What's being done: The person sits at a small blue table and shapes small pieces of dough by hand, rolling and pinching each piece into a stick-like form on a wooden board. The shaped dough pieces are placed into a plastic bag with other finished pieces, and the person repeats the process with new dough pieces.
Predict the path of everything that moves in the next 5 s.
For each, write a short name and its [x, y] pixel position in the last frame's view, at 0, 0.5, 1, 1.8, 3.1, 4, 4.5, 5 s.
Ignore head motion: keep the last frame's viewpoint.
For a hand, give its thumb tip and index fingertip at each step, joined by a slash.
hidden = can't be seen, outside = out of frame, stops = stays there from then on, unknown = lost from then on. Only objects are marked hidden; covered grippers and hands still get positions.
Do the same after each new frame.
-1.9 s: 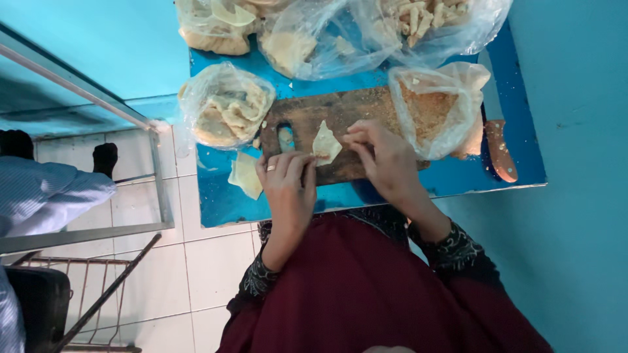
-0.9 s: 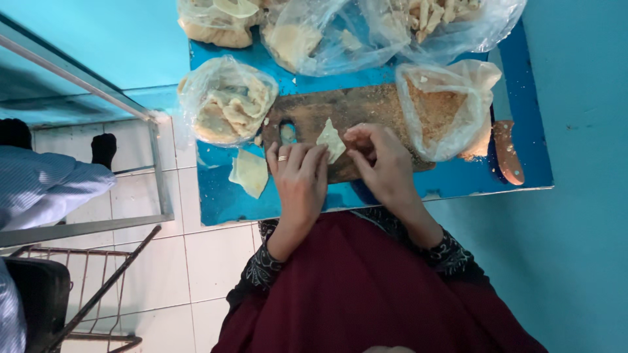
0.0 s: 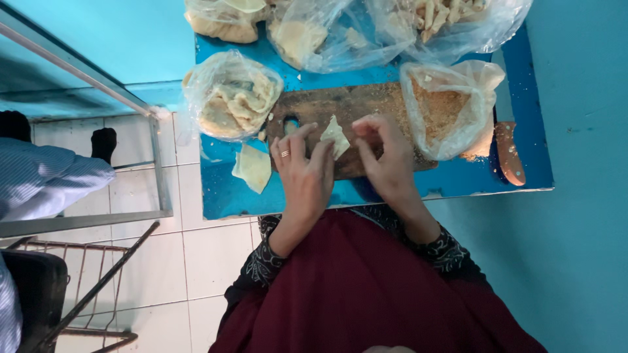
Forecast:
pale dough wrapper rolled into a stick: [334, 138] [336, 138] [335, 137] [331, 134] [329, 134] [333, 141] [335, 142] [337, 151]
left hand: [330, 150]/[328, 142] [331, 151]/[329, 140] [329, 148]/[326, 134] [333, 151]/[331, 139] [328, 152]/[321, 142] [331, 160]/[323, 151] [325, 156]/[324, 149] [326, 167]/[327, 151]
right hand: [355, 142]/[358, 127] [354, 150]/[348, 134] [350, 142]/[349, 137] [344, 145]/[353, 132] [336, 144]/[347, 130] [339, 152]/[343, 146] [336, 156]/[340, 147] [340, 164]/[345, 157]

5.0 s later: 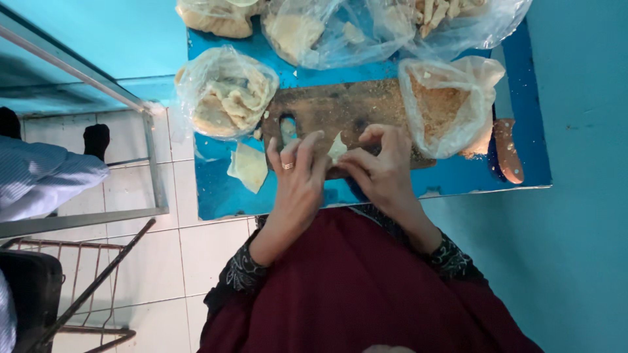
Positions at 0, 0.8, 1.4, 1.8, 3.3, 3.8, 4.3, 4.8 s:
pale dough wrapper rolled into a stick: [337, 150] [337, 139] [336, 133] [332, 131] [355, 156] [354, 156] [354, 152] [336, 153]
left hand: [325, 166]/[326, 150] [331, 157]/[330, 149] [323, 142]/[327, 131] [315, 141]/[324, 122] [345, 161]/[345, 158] [342, 160]/[345, 160] [342, 157]/[346, 158] [329, 161]/[331, 159]
right hand: [340, 164]/[345, 156] [340, 154]/[342, 139] [341, 139]/[340, 132] [336, 136]/[340, 128] [374, 149]/[370, 122] [365, 167]/[367, 124] [368, 165]/[375, 113] [347, 154]/[344, 121]

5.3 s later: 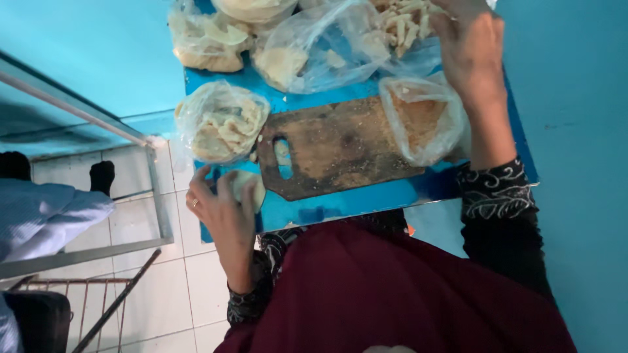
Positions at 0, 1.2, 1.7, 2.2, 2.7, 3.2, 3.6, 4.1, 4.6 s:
rounded pale dough wrapper: [246, 190] [394, 128] [387, 141] [331, 169] [310, 176] [326, 178] [341, 172] [337, 168] [336, 173]
square pale dough wrapper: hidden hidden hidden hidden [357, 138] [339, 153] [338, 152] [332, 151] [318, 165]
left hand: [251, 182]/[234, 172] [265, 182]/[249, 165] [284, 185]/[274, 170] [326, 172]/[332, 171] [302, 177]/[305, 170] [316, 185]/[318, 176] [331, 177]/[321, 165] [324, 183]/[331, 160] [322, 189]/[320, 173]
right hand: [435, 20]/[438, 0] [401, 129]/[407, 111] [400, 136]/[400, 120] [366, 159]/[371, 137] [369, 136]/[376, 118] [351, 183]/[347, 148] [355, 164]/[352, 142] [348, 159]/[346, 143] [307, 132]/[267, 124]

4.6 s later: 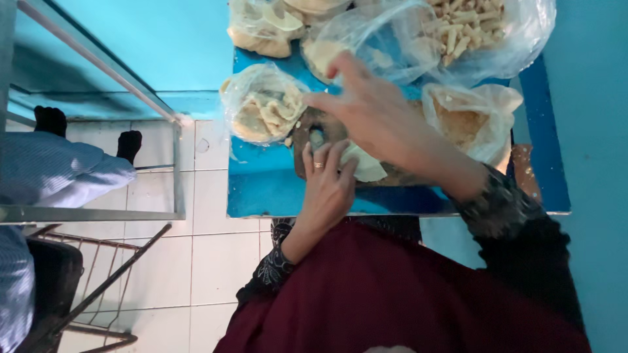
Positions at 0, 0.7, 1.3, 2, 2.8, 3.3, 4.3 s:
left hand: [352, 177]/[353, 161] [343, 175]/[346, 157] [347, 181]/[350, 161] [346, 181]/[350, 163] [348, 182]/[351, 163] [346, 184]/[351, 164] [345, 189]/[349, 167]
right hand: [352, 114]/[315, 99] [293, 106]/[290, 109] [299, 109]/[294, 108] [305, 109]/[299, 106] [312, 112]/[296, 115] [315, 114]/[290, 105] [381, 161]/[353, 148]

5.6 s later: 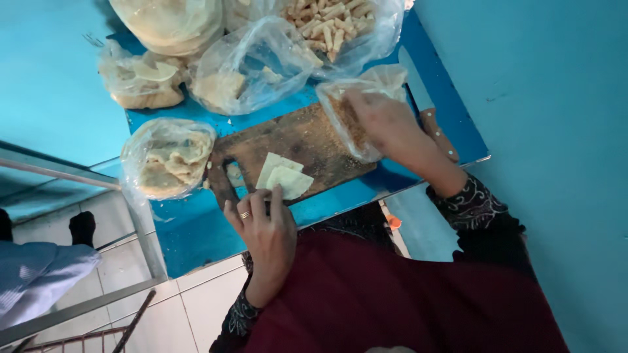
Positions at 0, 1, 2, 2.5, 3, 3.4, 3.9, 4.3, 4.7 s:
left hand: [279, 204]/[276, 185] [264, 207]/[257, 195] [271, 212]/[269, 201] [277, 206]/[272, 195] [278, 204]/[270, 195] [289, 196]/[283, 183] [289, 194]/[281, 190] [292, 210]/[284, 195] [291, 200]/[285, 196]
right hand: [367, 118]/[351, 95] [334, 139]/[346, 114] [362, 125]/[358, 113] [287, 194]/[287, 183] [306, 175]/[306, 162] [307, 182]/[308, 165] [302, 187]/[304, 173] [305, 203]/[296, 188] [301, 202]/[299, 190]

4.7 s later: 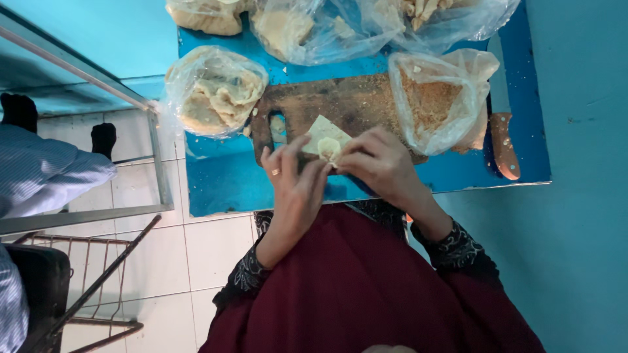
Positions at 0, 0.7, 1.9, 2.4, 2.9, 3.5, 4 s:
left hand: [328, 169]/[323, 163] [323, 170]/[324, 157] [322, 167]/[315, 154] [324, 173]/[319, 157] [323, 173]/[321, 161] [321, 162]/[314, 158] [320, 164]/[308, 156]
right hand: [339, 174]/[341, 161] [344, 168]/[337, 157] [346, 166]/[352, 134] [346, 172]/[351, 150] [339, 169]/[338, 155] [333, 155]/[333, 149] [342, 167]/[336, 154]

